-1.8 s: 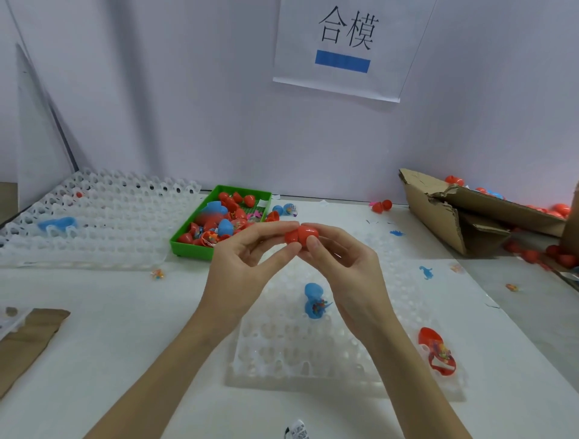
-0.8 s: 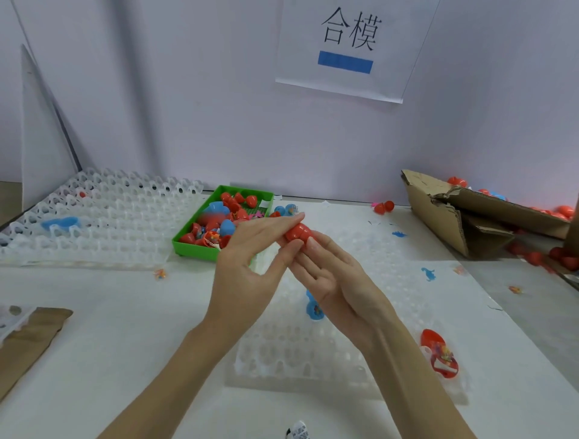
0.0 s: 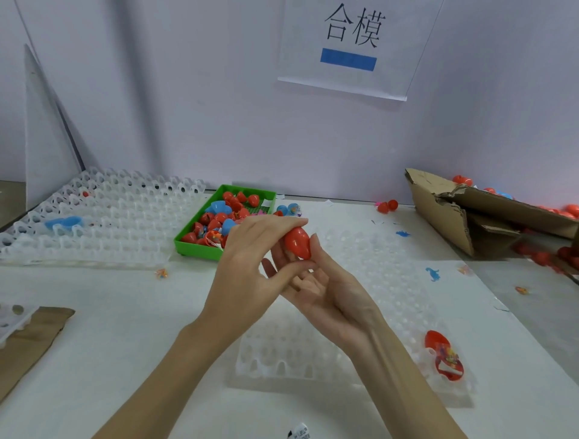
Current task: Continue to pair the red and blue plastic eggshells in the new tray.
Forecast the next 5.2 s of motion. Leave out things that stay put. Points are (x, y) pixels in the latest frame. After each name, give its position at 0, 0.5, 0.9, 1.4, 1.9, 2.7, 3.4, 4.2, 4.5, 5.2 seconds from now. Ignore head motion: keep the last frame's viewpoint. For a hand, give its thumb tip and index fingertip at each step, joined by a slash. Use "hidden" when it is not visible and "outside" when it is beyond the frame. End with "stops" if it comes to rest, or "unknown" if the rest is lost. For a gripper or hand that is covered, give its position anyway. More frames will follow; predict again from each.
red plastic egg: (298, 243) (301, 245) (303, 243) (298, 247) (352, 211) hidden hidden hidden hidden hidden
red plastic egg with toy inside: (444, 355) (444, 355) (444, 355) (444, 355) (447, 359) (452, 365) (315, 260) (305, 248) (301, 253) (296, 250)
left hand: (308, 258)/(301, 222) (299, 252)/(306, 218) (300, 252)/(307, 219) (309, 263)/(305, 229) (272, 225)/(270, 190) (277, 233)/(289, 251) (311, 266)/(301, 255) (296, 251)/(300, 244) (292, 251)/(294, 248) (287, 245)/(281, 238)
right hand: (300, 243)/(276, 243) (304, 245)/(277, 242) (307, 239)/(283, 234) (309, 236)/(284, 235) (363, 200)/(353, 200) (433, 336)/(429, 332) (321, 254)/(326, 260) (311, 234)/(306, 232) (300, 243)/(298, 235) (292, 250)/(293, 236)

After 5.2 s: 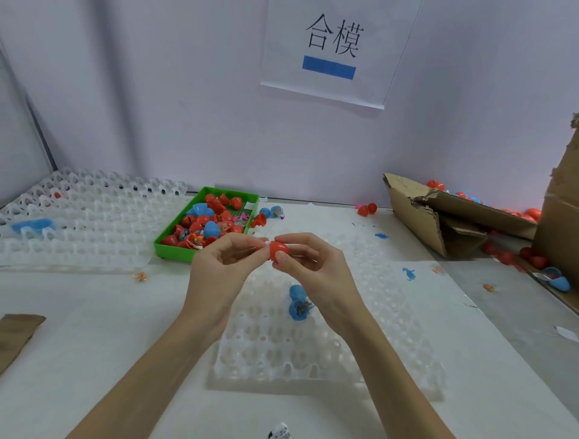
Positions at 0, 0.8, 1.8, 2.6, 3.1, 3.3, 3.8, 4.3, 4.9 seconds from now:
red plastic egg with toy inside: (278, 252) (279, 245) (278, 241) (273, 236) (264, 234) (271, 235) (275, 236) (281, 239) (271, 237)
left hand: (269, 247)/(263, 241) (276, 250)/(270, 236) (278, 253)/(273, 236) (266, 239)/(276, 214) (268, 243)/(268, 214) (275, 246)/(273, 208) (284, 248)/(280, 225) (286, 257)/(286, 226) (283, 248)/(283, 218)
right hand: (274, 252)/(275, 238) (291, 239)/(280, 235) (283, 243)/(280, 232) (284, 233)/(271, 232) (282, 237)/(265, 234) (281, 235)/(260, 234) (282, 229)/(251, 238) (289, 236)/(271, 228) (282, 239)/(255, 237)

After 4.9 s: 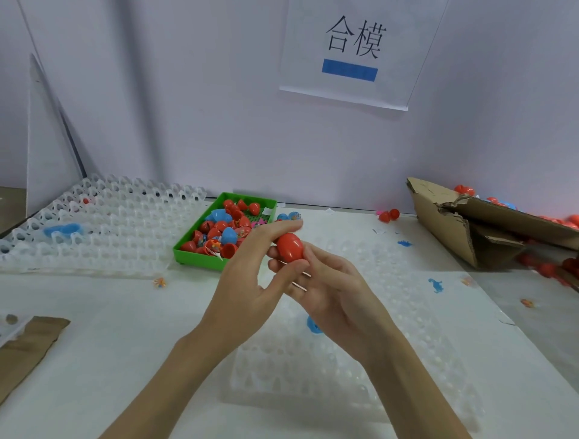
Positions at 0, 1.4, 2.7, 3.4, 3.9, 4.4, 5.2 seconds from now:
red plastic egg with toy inside: (289, 248) (295, 252) (295, 256) (284, 260) (278, 265) (273, 273) (271, 271)
left hand: (302, 258)/(302, 226) (300, 265)/(304, 236) (285, 246)/(305, 253) (281, 252)/(307, 248) (277, 260)/(291, 263) (274, 267)/(291, 268) (273, 262)/(285, 274)
right hand: (301, 248)/(273, 245) (301, 243)/(276, 246) (280, 271)/(292, 242) (293, 262)/(281, 232) (291, 259)/(278, 244) (288, 257)/(279, 246) (283, 260)/(273, 250)

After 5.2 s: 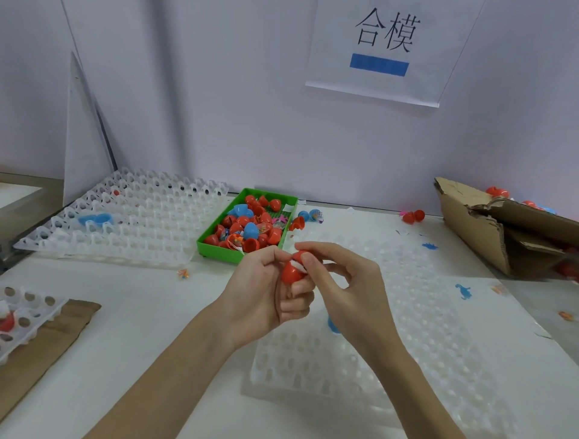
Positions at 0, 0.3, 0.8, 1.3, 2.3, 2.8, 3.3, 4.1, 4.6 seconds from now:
red plastic egg with toy inside: (294, 268) (304, 265) (309, 260) (311, 261) (309, 259) (307, 252) (311, 253) (310, 243) (313, 240)
left hand: (295, 259)/(308, 271) (313, 254)/(324, 260) (308, 253)/(312, 256) (321, 271)/(319, 250) (324, 266)/(327, 254) (306, 251)/(312, 243) (316, 255)/(317, 252) (314, 254)/(310, 224) (314, 248)/(319, 222)
right hand: (306, 256)/(297, 246) (319, 250)/(312, 242) (323, 244)/(317, 245) (334, 239)/(318, 248) (333, 238)/(317, 250) (330, 242)/(318, 245) (333, 240)/(319, 242) (323, 245)/(319, 231) (325, 243)/(322, 235)

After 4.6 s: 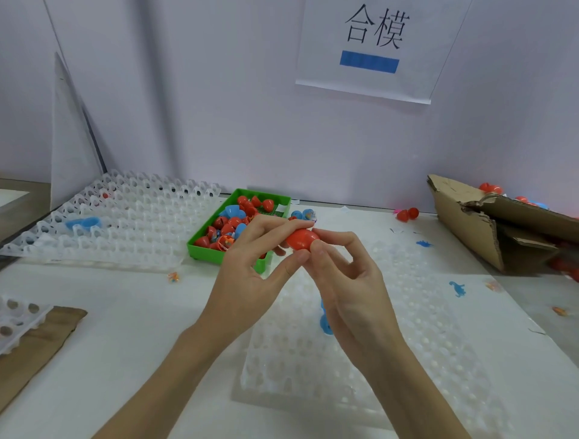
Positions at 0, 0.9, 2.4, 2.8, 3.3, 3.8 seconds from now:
red plastic egg with toy inside: (302, 240) (307, 251) hidden hidden hidden hidden
blue plastic eggshell: (326, 319) (326, 319) (326, 319) (326, 319) (334, 308) (229, 218)
left hand: (304, 249)/(308, 221) (314, 253)/(314, 232) (267, 248)/(272, 250) (303, 272)/(304, 277) (343, 321)/(334, 303) (241, 227)/(229, 216)
right hand: (314, 243)/(311, 235) (323, 229)/(281, 231) (379, 218)/(363, 222) (330, 289)/(323, 290) (340, 285)/(325, 289) (349, 277)/(334, 280)

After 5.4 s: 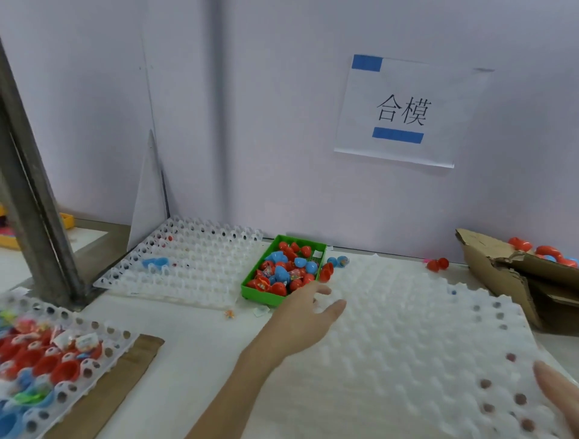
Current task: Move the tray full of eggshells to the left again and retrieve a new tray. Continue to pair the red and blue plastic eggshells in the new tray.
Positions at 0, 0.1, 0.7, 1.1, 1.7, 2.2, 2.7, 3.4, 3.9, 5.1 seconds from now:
empty translucent white egg tray: hidden (411, 323) (188, 253) (182, 261) stops
tray full of red and blue eggshells: (41, 364) (41, 364) (41, 364) (41, 364) outside outside (142, 424) (417, 361) (445, 374) (374, 349)
left hand: (345, 297)/(333, 287) (318, 259)/(312, 262) (225, 369)/(229, 393) (161, 352)/(160, 374) outside outside (77, 341)/(66, 361) (341, 303)/(327, 307) (360, 316)/(350, 328) (286, 278)/(302, 298)

